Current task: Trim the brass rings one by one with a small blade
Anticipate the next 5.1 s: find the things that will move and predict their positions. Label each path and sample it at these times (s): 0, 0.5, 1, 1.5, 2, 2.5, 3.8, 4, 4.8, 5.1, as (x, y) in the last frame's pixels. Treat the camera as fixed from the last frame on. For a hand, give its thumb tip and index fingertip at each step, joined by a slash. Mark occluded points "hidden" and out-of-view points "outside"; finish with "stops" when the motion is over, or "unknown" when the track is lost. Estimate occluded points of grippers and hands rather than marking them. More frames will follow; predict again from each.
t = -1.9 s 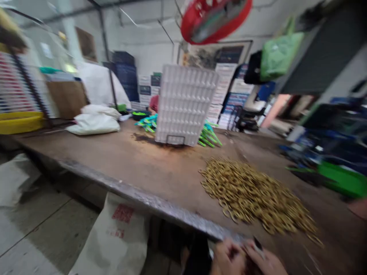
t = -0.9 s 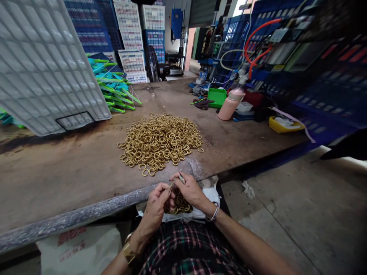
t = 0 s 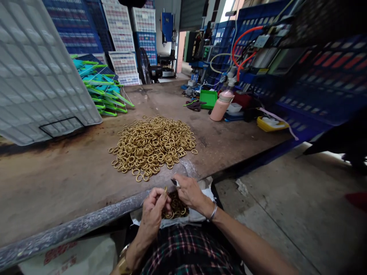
small trimming blade: (175, 183) (169, 194) (191, 163) (198, 150) (168, 188) (166, 185) (159, 174) (159, 173) (166, 176) (163, 179)
brass ring: (166, 191) (165, 190) (173, 198) (162, 213) hidden hidden hidden hidden hidden hidden
brass ring: (194, 151) (194, 151) (194, 151) (180, 168) (161, 190) (160, 190) (151, 197) hidden hidden hidden
left hand: (168, 193)/(168, 200) (167, 192)/(167, 198) (172, 202)/(174, 209) (165, 195)/(164, 204) (158, 190)/(160, 195) (157, 190)/(160, 196) (148, 193)/(152, 198) (145, 190)/(149, 191) (153, 181)/(154, 183) (155, 184)/(157, 191)
right hand: (181, 187)/(173, 183) (172, 194)/(168, 192) (194, 166)/(190, 163) (196, 151)/(198, 150) (160, 188)/(161, 190) (158, 186)/(160, 190) (161, 175)/(159, 170) (162, 174)/(158, 170) (158, 177)/(160, 183) (156, 180)/(158, 185)

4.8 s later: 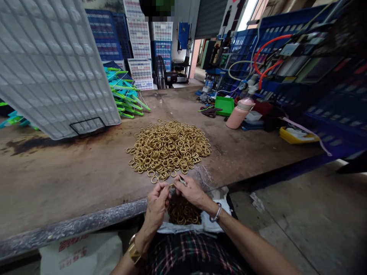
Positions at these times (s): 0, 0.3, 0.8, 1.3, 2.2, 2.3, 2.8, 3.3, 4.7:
small trimming blade: (182, 181) (179, 183) (175, 191) (173, 192) (178, 176) (179, 182) (178, 183) (176, 189) (177, 173)
brass ring: hidden hidden hidden hidden (173, 178) (173, 183) (170, 187) (169, 188) hidden
left hand: (169, 185)/(169, 187) (172, 188)/(172, 195) (169, 189)/(169, 194) (168, 192)/(168, 199) (165, 185)/(165, 189) (167, 184)/(167, 187) (169, 188)/(171, 190) (168, 188)/(169, 194) (159, 187)/(160, 190)
right hand: (174, 181)/(176, 188) (172, 183)/(173, 189) (176, 193)/(173, 194) (178, 193)/(174, 190) (179, 178)/(176, 176) (177, 183)/(174, 181) (170, 183)/(172, 190) (175, 190)/(173, 192) (177, 174)/(176, 173)

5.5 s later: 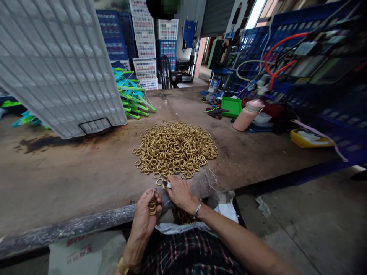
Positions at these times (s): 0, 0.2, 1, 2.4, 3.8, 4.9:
small trimming blade: (167, 185) (168, 184) (183, 179) (175, 184) (175, 185) (173, 193)
brass ring: (165, 186) (166, 186) (173, 188) (174, 198) hidden hidden
brass ring: (159, 182) (159, 182) (159, 182) (159, 182) (165, 189) (169, 191)
left hand: (155, 190)/(155, 191) (159, 190)/(158, 192) (171, 191)/(171, 192) (172, 198)/(172, 206) (163, 188)/(164, 189) (168, 190)/(168, 198)
right hand: (169, 187)/(168, 183) (171, 187)/(170, 183) (175, 183)/(177, 188) (180, 188)/(175, 186) (168, 186)/(169, 186) (176, 194)/(171, 191)

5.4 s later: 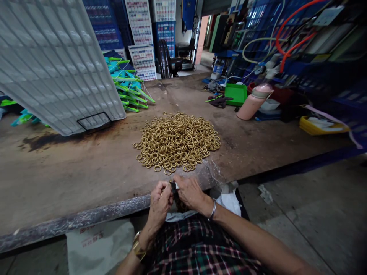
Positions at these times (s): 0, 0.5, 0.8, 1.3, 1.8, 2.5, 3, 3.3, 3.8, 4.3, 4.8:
small trimming blade: (175, 186) (175, 187) (175, 189) (172, 177) (184, 172) (196, 173) (203, 182) (197, 183) (194, 184) (192, 187) (183, 193)
brass ring: hidden hidden hidden hidden (167, 172) (185, 178) (189, 191) (188, 188) (185, 191) (181, 190) (180, 191)
left hand: (170, 184)/(171, 192) (171, 184)/(170, 194) (171, 188)/(170, 198) (185, 201)/(185, 204) (183, 201)/(182, 198) (187, 204)/(186, 209) (189, 199)/(188, 188) (190, 193)/(190, 195) (186, 193)/(187, 197) (181, 193)/(182, 198) (181, 192)/(180, 198)
right hand: (179, 187)/(174, 182) (180, 189)/(174, 185) (180, 192)/(175, 187) (175, 178)/(172, 171) (180, 172)/(178, 173) (188, 175)/(188, 177) (192, 186)/(196, 190) (189, 185)/(189, 188) (186, 186)/(188, 192) (186, 185)/(184, 190) (187, 195)/(181, 192)

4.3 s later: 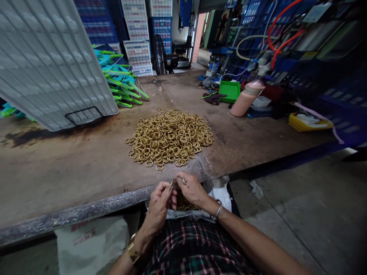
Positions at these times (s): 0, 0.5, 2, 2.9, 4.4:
small trimming blade: (183, 181) (175, 188) (163, 165) (171, 168) (169, 179)
brass ring: (171, 184) (170, 185) (148, 194) hidden hidden
left hand: (171, 186)/(172, 192) (171, 185)/(170, 192) (150, 184)/(149, 186) (165, 174)/(165, 176) (166, 177)/(166, 181)
right hand: (177, 179)/(175, 184) (178, 189)/(173, 187) (165, 167)/(165, 164) (164, 167)/(163, 169) (171, 179)/(169, 177)

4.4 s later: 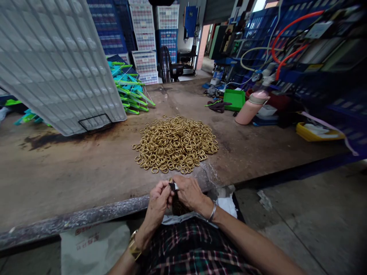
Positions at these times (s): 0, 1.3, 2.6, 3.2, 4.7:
small trimming blade: (174, 186) (174, 168) (182, 175) (179, 183) (183, 160)
left hand: (172, 184)/(172, 188) (159, 182)/(159, 189) (176, 181)/(175, 185) (175, 180)/(174, 184) (166, 175)/(165, 181)
right hand: (177, 186)/(174, 184) (172, 168)/(170, 166) (176, 177)/(178, 182) (179, 185)/(177, 187) (179, 160)/(177, 160)

